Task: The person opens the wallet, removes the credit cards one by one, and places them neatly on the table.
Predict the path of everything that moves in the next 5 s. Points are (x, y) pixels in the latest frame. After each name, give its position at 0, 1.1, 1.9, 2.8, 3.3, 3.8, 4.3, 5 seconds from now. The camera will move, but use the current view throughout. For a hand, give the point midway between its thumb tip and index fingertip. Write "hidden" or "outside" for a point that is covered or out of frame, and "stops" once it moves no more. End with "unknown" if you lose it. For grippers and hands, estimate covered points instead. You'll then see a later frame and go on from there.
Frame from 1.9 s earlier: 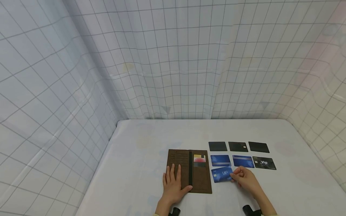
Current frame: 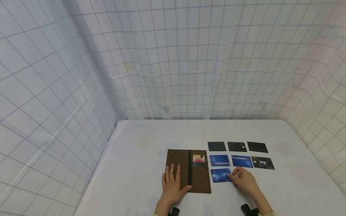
right hand: (225, 175) (199, 156) (195, 156) (195, 156) (195, 156) stops

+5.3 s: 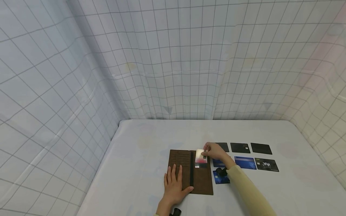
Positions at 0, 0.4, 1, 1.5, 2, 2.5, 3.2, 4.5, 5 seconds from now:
gold card with black stripe: (201, 155) (201, 154) (201, 154) (201, 153) (202, 153) (203, 153) (204, 152) (206, 151) (208, 149)
right hand: (198, 152) (198, 152) (198, 151) (198, 150) (200, 149) (202, 147) (204, 148) (206, 148) (208, 146)

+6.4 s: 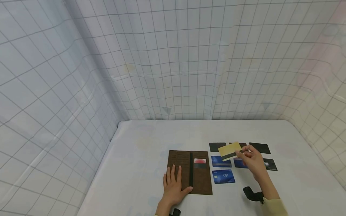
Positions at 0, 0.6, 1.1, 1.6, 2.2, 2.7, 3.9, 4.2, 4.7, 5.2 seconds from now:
gold card with black stripe: (230, 151) (244, 165) (248, 173) stops
right hand: (233, 151) (246, 165) (250, 174) (251, 177) (250, 180) (250, 180) (250, 179) (244, 173) (221, 161) (201, 158)

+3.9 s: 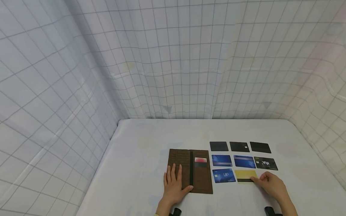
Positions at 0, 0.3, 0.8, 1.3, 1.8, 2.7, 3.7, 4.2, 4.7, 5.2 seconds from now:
right hand: (250, 179) (245, 173) (221, 161) (201, 157) (198, 159) (197, 159) (197, 156) (197, 157) (197, 154) (197, 153)

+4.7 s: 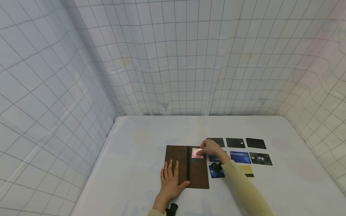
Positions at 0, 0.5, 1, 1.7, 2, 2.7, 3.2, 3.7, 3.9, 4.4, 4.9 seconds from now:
pink and white card: (197, 154) (198, 153) (198, 153) (198, 152) (198, 152) (198, 152) (199, 151) (200, 150) (200, 150) (202, 148) (207, 148)
right hand: (194, 151) (193, 149) (194, 150) (195, 148) (195, 148) (195, 147) (197, 146) (199, 145) (200, 144) (203, 143) (208, 143)

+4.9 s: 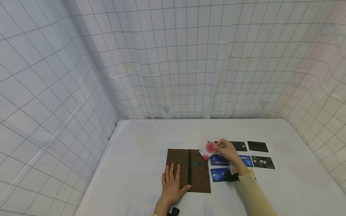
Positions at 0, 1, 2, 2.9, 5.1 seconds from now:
pink and white card: (209, 151) (246, 154) (267, 175) stops
right hand: (209, 146) (248, 152) (271, 176) (272, 179) (259, 172)

